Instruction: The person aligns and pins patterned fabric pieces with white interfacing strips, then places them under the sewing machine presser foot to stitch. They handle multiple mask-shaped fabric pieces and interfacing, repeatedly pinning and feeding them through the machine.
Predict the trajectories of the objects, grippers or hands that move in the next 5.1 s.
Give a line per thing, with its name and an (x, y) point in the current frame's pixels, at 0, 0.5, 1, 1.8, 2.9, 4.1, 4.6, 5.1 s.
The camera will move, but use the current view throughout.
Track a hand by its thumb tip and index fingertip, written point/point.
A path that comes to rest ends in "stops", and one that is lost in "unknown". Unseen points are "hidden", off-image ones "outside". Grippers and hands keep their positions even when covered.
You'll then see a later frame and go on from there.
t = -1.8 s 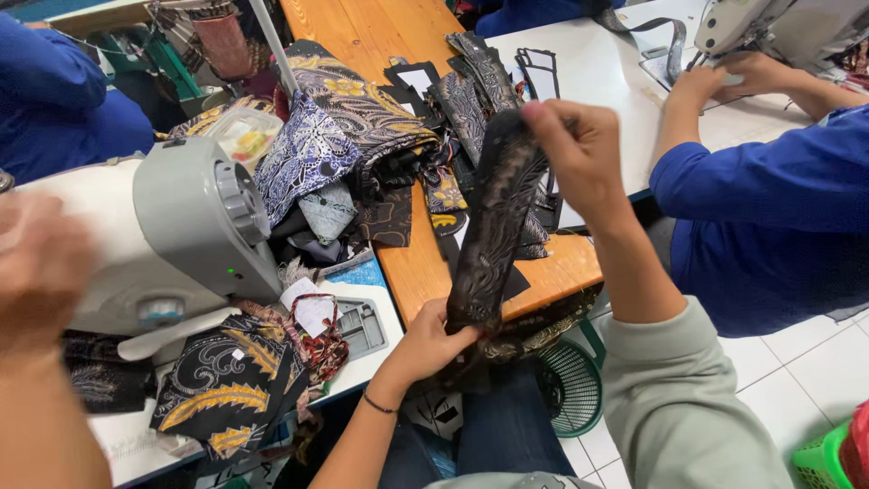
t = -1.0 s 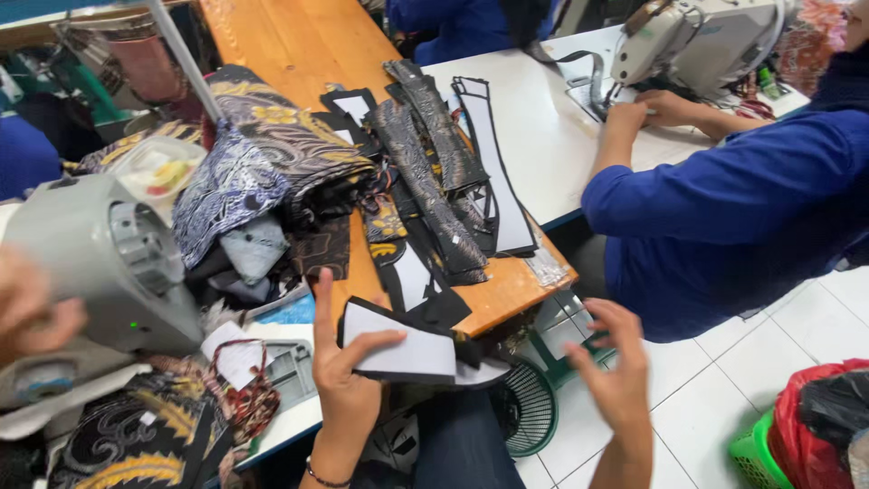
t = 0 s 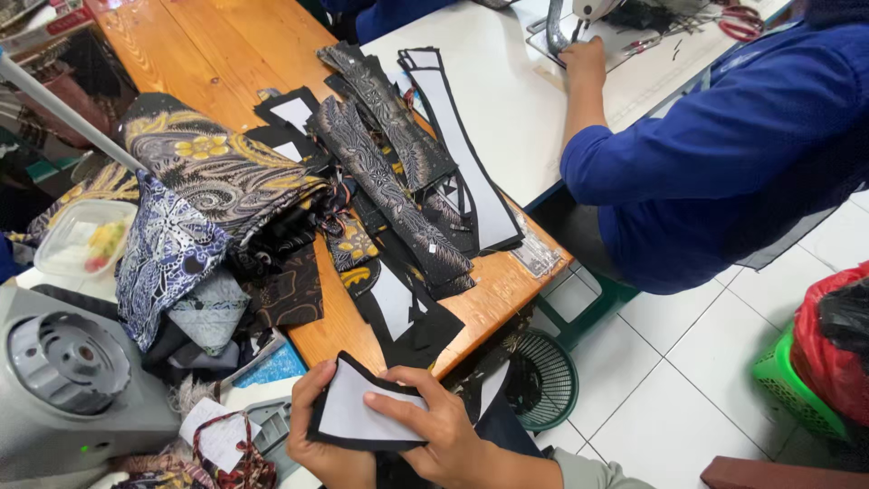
black and gold batik collar piece: (380, 410) (394, 420) (409, 463) outside outside (374, 451) (409, 461) (415, 453)
left hand: (355, 390)/(330, 370) (368, 395)/(354, 379) (402, 445)/(389, 431) outside/(361, 478) (346, 485)/(339, 432) (344, 434)/(329, 410) (390, 434)/(384, 437) (387, 421)/(396, 421)
right hand: (393, 435)/(372, 397) (404, 484)/(374, 373) (400, 416)/(393, 406) (378, 467)/(377, 473) (394, 446)/(351, 429) (383, 427)/(372, 423) (428, 435)/(416, 422) (418, 418)/(413, 414)

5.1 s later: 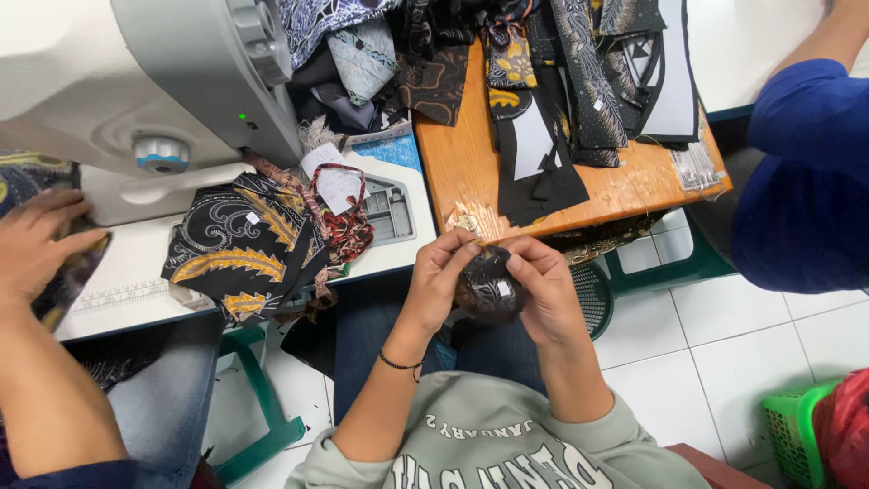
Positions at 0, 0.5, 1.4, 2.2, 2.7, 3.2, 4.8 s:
black and gold batik collar piece: (489, 285) (495, 270) (475, 257) (467, 279) (465, 273) (470, 263) (660, 215)
left hand: (476, 247)/(483, 251) (476, 232)/(464, 264) (487, 262)/(484, 239) (477, 295)/(478, 264) (443, 258)/(447, 264) (443, 255)/(436, 261) (531, 309)/(506, 306)
right hand: (508, 258)/(503, 254) (524, 261)/(500, 254) (487, 267)/(493, 243) (516, 249)/(515, 249) (544, 231)/(543, 233) (526, 233)/(534, 240) (853, 54)/(847, 99)

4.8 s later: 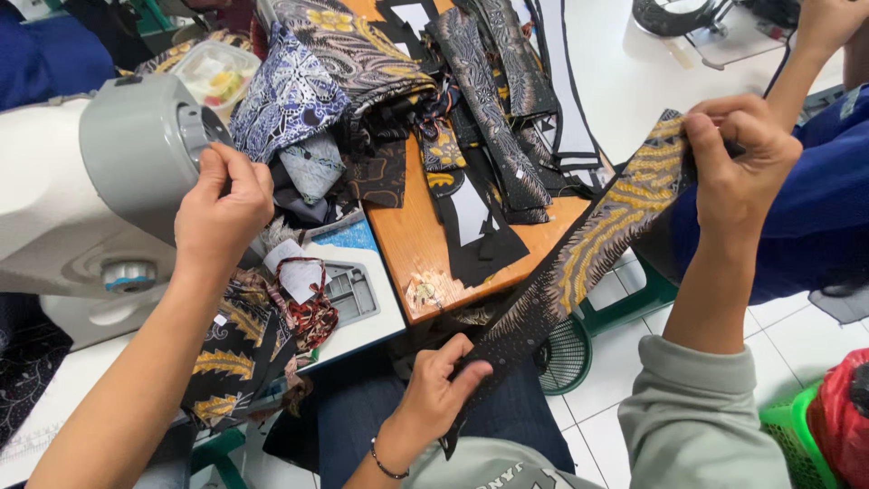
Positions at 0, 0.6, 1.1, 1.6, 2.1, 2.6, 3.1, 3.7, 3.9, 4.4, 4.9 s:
black and gold batik collar piece: (577, 265) (478, 71) (470, 110) stops
dark batik collar piece with white interfacing: hidden hidden (562, 57) (637, 56) (494, 309) (469, 335) (411, 336) (376, 372) (403, 366) (409, 360) (403, 354)
black-edged white interfacing strip: hidden hidden hidden hidden hidden (458, 265) (454, 296) (410, 232) stops
left hand: (489, 367)/(467, 366) (490, 147)/(476, 127) (484, 196)/(462, 153) (498, 236)/(500, 206) (492, 210)/(526, 195) (461, 292)/(494, 277) (396, 306)/(429, 289) (366, 357)/(377, 340) (392, 357)/(379, 328) (390, 352)/(389, 319) (397, 358)/(383, 324)
right hand: (690, 118)/(699, 150) (571, 48)/(579, 30) (573, 142)/(577, 127) (662, 89)/(672, 81) (476, 479)/(463, 459) (503, 298)/(519, 269) (472, 273)/(480, 267) (412, 324)/(399, 309) (422, 345)/(417, 344) (431, 342)/(424, 338) (421, 348)/(417, 341)

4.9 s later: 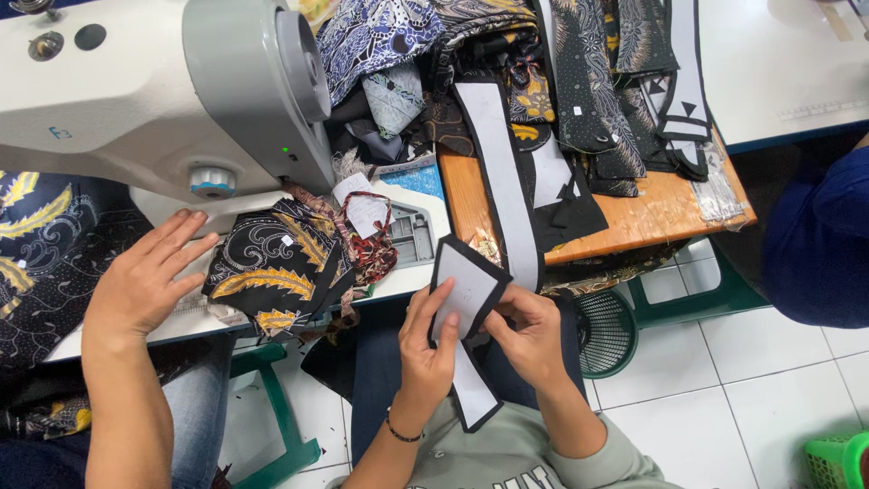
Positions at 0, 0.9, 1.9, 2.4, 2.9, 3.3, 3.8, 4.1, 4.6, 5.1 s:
dark batik collar piece with white interfacing: (466, 312) (469, 329) (482, 344) (481, 341) (477, 296) (478, 293) (486, 322) (484, 333) (486, 315) (493, 308)
left hand: (461, 315)/(452, 279) (459, 305)/(459, 274) (489, 320)/(488, 306) (492, 308)/(483, 302) (477, 263)/(464, 251) (478, 265)/(468, 250) (468, 305)/(478, 287) (460, 320)/(472, 303) (459, 290)/(469, 278) (473, 291)/(482, 260)
right hand: (483, 311)/(480, 302) (477, 324)/(485, 311) (508, 313)/(510, 305) (508, 303)/(506, 302) (473, 308)/(486, 270) (493, 291)/(487, 260) (505, 288)/(498, 275) (493, 299)/(482, 286) (495, 288)/(489, 275) (508, 281)/(505, 279)

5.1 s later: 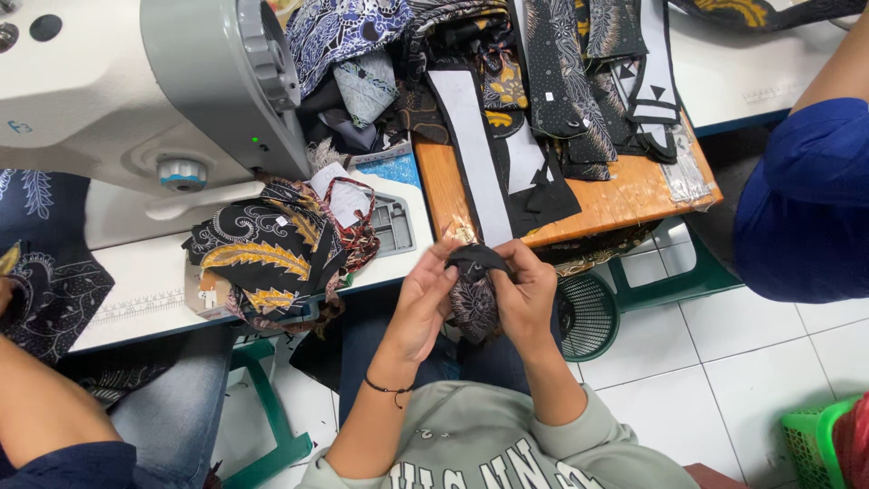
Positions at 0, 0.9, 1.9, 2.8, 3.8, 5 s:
dark batik collar piece with white interfacing: (474, 288) (459, 297) (460, 299) (444, 287) (454, 276) (561, 262)
left hand: (453, 272)/(462, 242) (423, 287)/(450, 276) (446, 276)/(453, 286) (425, 257)/(414, 271) (437, 250)/(426, 269) (451, 324)/(440, 311)
right hand: (488, 261)/(485, 259) (475, 272)/(478, 287) (471, 272)/(466, 272) (510, 311)/(512, 312) (536, 278)/(536, 274) (700, 273)/(734, 247)

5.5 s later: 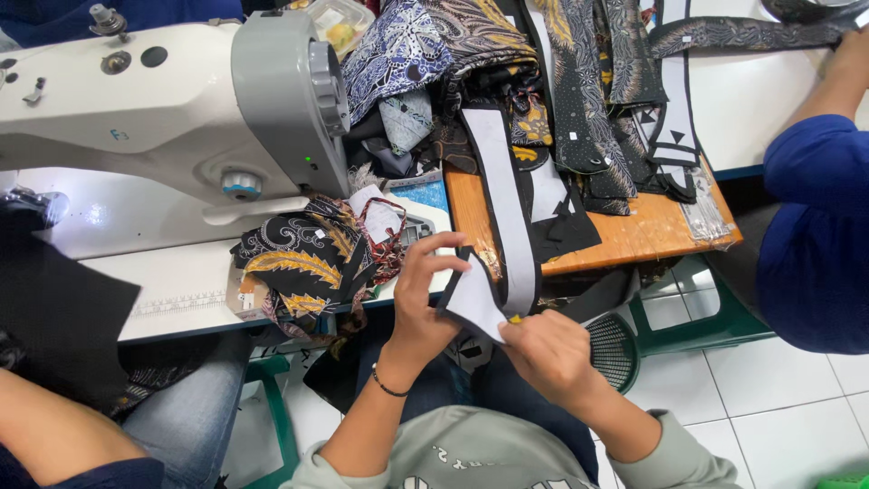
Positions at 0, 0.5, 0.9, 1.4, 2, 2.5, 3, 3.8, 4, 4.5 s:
dark batik collar piece with white interfacing: (496, 310) (474, 303) (499, 306) (501, 304) (473, 302) (471, 310) (474, 325) (491, 297) (491, 313) (486, 320)
left hand: (479, 289)/(466, 267) (455, 271)/(454, 249) (462, 291)/(465, 269) (462, 302)/(476, 297) (464, 292)/(465, 297) (448, 274)/(460, 287) (462, 265)/(455, 275) (491, 305)/(484, 286) (487, 303)/(479, 301) (475, 320)/(476, 303)
right hand: (504, 331)/(507, 325) (481, 335)/(483, 326) (516, 317)/(519, 303) (519, 289)/(526, 290) (484, 279)/(479, 272) (485, 291)/(478, 294) (497, 314)/(474, 309) (505, 301)/(503, 289) (510, 307)/(523, 277) (511, 315)/(513, 304)

